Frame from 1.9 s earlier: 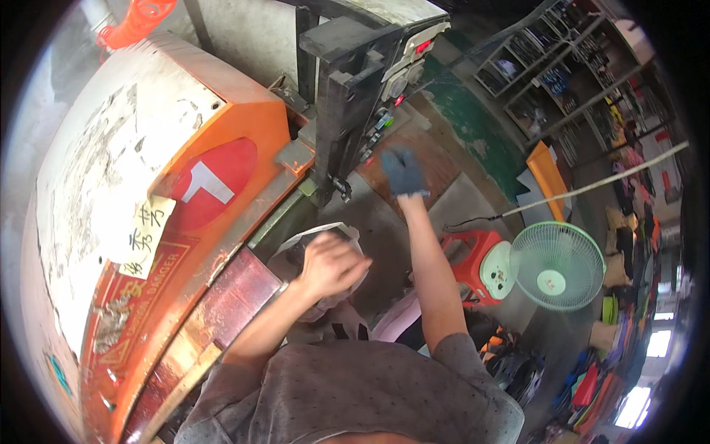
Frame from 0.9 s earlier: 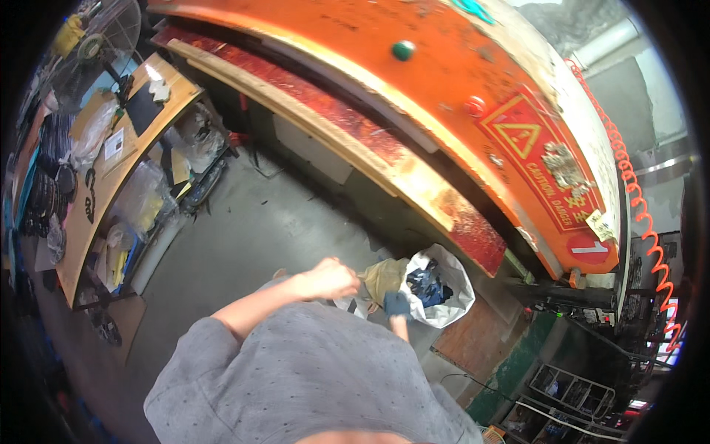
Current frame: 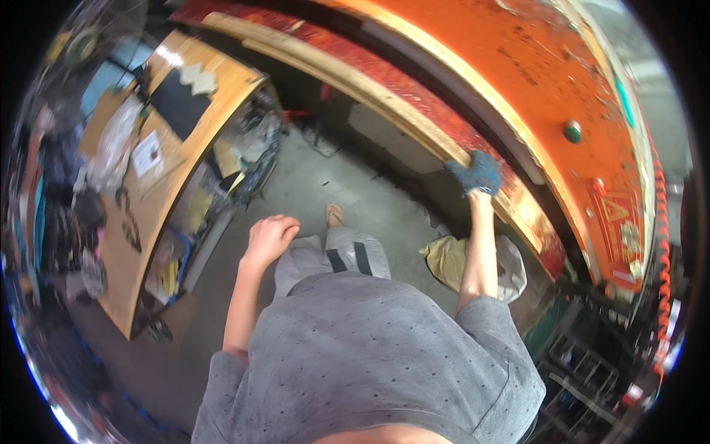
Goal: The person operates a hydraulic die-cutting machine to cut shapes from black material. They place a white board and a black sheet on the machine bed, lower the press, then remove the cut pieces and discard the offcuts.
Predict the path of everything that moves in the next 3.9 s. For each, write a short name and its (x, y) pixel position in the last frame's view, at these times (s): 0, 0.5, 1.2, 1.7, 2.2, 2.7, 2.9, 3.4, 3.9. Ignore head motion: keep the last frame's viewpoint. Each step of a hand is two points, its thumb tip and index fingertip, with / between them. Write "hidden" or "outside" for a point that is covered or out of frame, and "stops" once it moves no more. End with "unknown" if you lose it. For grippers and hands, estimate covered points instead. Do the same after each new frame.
sole-shaped cutting die: hidden (477, 108) (470, 151) (487, 180) (531, 290) hidden hidden hidden hidden
left hand: (296, 229)/(295, 227) (297, 163)/(300, 160) (301, 190)/(299, 188) (296, 204)/(297, 202) (286, 192)/(286, 192) (276, 186)/(275, 186) (276, 185)/(274, 186) (274, 178)/(272, 178) (446, 278)/(451, 276)
right hand: (450, 164)/(471, 157) (436, 204)/(457, 194) (459, 153)/(503, 166) (490, 160)/(495, 158) (551, 311)/(546, 272) unknown

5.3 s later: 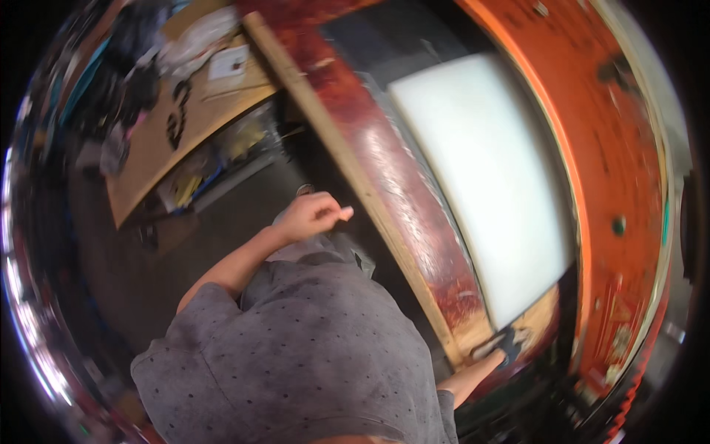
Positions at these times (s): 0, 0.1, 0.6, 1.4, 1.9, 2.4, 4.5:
large black sheet with cutouts: (350, 373) (350, 373) (350, 373) (350, 373) (350, 373) (350, 373) (331, 376)
small pink scrap: (347, 212) (299, 188) (218, 133) (210, 105) hidden hidden hidden
black cut-out piece: (177, 113) (177, 113) (177, 113) (171, 114) (179, 111) (175, 129) (175, 129)
left hand: (338, 215)/(334, 216) (295, 192)/(294, 196) (214, 133)/(222, 142) (196, 133)/(195, 125) (190, 126)/(187, 120) (231, 165)/(234, 165) (322, 311)/(316, 304)
right hand: (516, 342)/(520, 349) (509, 344)/(515, 352) (449, 265)/(470, 266) (403, 212)/(435, 213) (364, 196)/(392, 196) (259, 310)/(260, 310) (301, 397)/(293, 396)

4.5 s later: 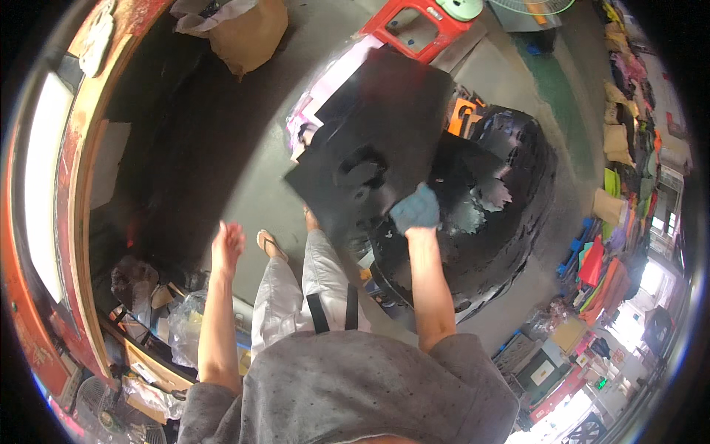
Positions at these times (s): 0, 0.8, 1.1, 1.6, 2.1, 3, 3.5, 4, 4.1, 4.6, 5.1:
large black sheet with cutouts: (375, 139) (252, 246) (242, 240) (233, 217) (182, 281) (94, 281) (70, 301) (29, 295) (26, 280) (49, 246) (82, 194)
left hand: (225, 223)/(238, 224) (209, 207)/(213, 189) (212, 206)/(217, 185) (162, 273)/(164, 236) (123, 417)/(99, 378) (132, 363)/(122, 345) (100, 368)/(89, 356) (90, 370)/(82, 363) (86, 358)/(79, 351) (78, 327)/(72, 319) (55, 292)/(50, 294)
right hand: (416, 187)/(419, 202) (363, 254)/(367, 263) (358, 251)/(362, 261) (415, 190)/(410, 189) (491, 107)/(467, 92) (163, 143)/(167, 137) (107, 133)/(106, 109) unknown

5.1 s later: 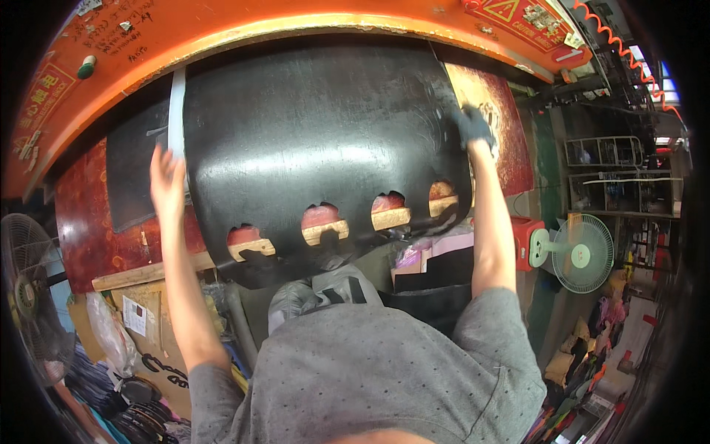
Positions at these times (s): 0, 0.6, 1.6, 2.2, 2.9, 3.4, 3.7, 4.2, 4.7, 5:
sole-shaped cutting die: (489, 124) (489, 124) (475, 113) (484, 117) (273, 66) (225, 62) (227, 66) (233, 66) (238, 62) (230, 69)
large black sheet with cutouts: (322, 161) (333, 162) (314, 131) (314, 131) (314, 131) (314, 131) (319, 99) (322, 102) (296, 152) (296, 152)
white cutting board: (177, 122) (177, 122) (177, 122) (177, 122) (177, 122) (177, 122) (177, 122) (177, 122) (177, 122) (157, 107)
taped black mat: (135, 172) (135, 172) (135, 172) (135, 172) (135, 172) (135, 172) (135, 172) (135, 172) (135, 172) (136, 156)
left hand: (178, 164)/(159, 150) (173, 163)/(173, 158) (178, 188)/(171, 187) (197, 198)/(194, 207) (215, 200)/(210, 214) (219, 204)/(214, 219) (219, 162)/(221, 160) (244, 144)/(233, 140) (195, 158)/(182, 150) (153, 189)/(152, 184)
right hand: (457, 112)/(462, 110) (466, 131)/(466, 132) (469, 101)/(487, 101) (476, 97)/(479, 99) (254, 60)/(272, 40) (204, 83)/(229, 49) (209, 86)/(234, 53) (224, 97)/(248, 58) (231, 94)/(253, 56) (182, 156)/(167, 130)

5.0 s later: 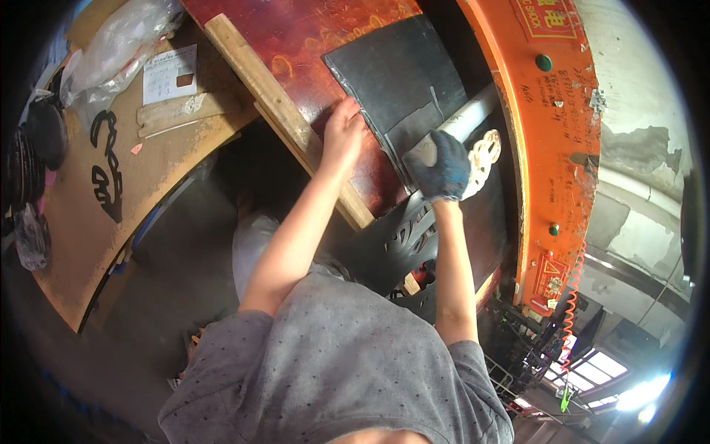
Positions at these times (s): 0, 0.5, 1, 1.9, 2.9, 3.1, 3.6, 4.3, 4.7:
sole-shaped cutting die: (479, 164) (479, 164) (479, 164) (479, 164) (479, 164) (479, 164) (479, 164) (491, 223) (475, 317)
taped black mat: (394, 83) (392, 78) (427, 79) (427, 70) (450, 89) (450, 87) (416, 76) stops
left hand: (366, 120)/(357, 102) (364, 97)/(357, 89) (408, 94)/(416, 84) (388, 118)/(386, 111) (399, 116)/(403, 107) (398, 114)/(401, 105) (367, 165)/(367, 157) (366, 187)/(361, 184) (353, 118)/(347, 104)
right hand: (412, 155)/(435, 134) (386, 145)/(406, 137) (414, 134)/(425, 137) (403, 141)/(406, 138) (401, 142)/(410, 146) (401, 140)/(409, 143) (449, 162)/(468, 161) (487, 223)/(497, 216) (468, 309)/(476, 314)

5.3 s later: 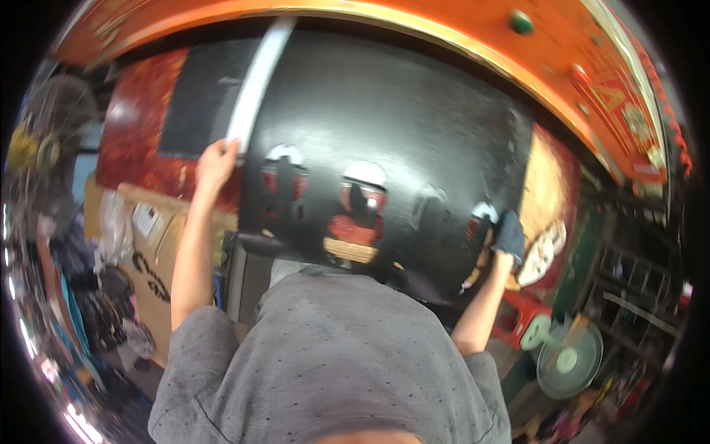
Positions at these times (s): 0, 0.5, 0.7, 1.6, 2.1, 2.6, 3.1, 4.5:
large black sheet with cutouts: (383, 166) (367, 157) (374, 158) (504, 227) (434, 370) (413, 314) stops
white cutting board: (257, 87) (257, 85) (256, 84) (379, 117) (379, 117) (379, 117) (398, 117) (393, 118)
left hand: (234, 141)/(231, 146) (251, 146)/(236, 138) (248, 145)/(238, 136) (393, 256)/(406, 227) (384, 306)/(407, 302) (228, 132)/(227, 123) (234, 135)/(226, 129) (229, 142)/(221, 138)
right hand: (504, 215)/(502, 220) (517, 211)/(513, 223) (513, 210)/(508, 223) (561, 346)/(559, 352) (428, 439)/(419, 442) (509, 232)/(512, 235) (533, 185)/(533, 185) (553, 210)/(559, 211)

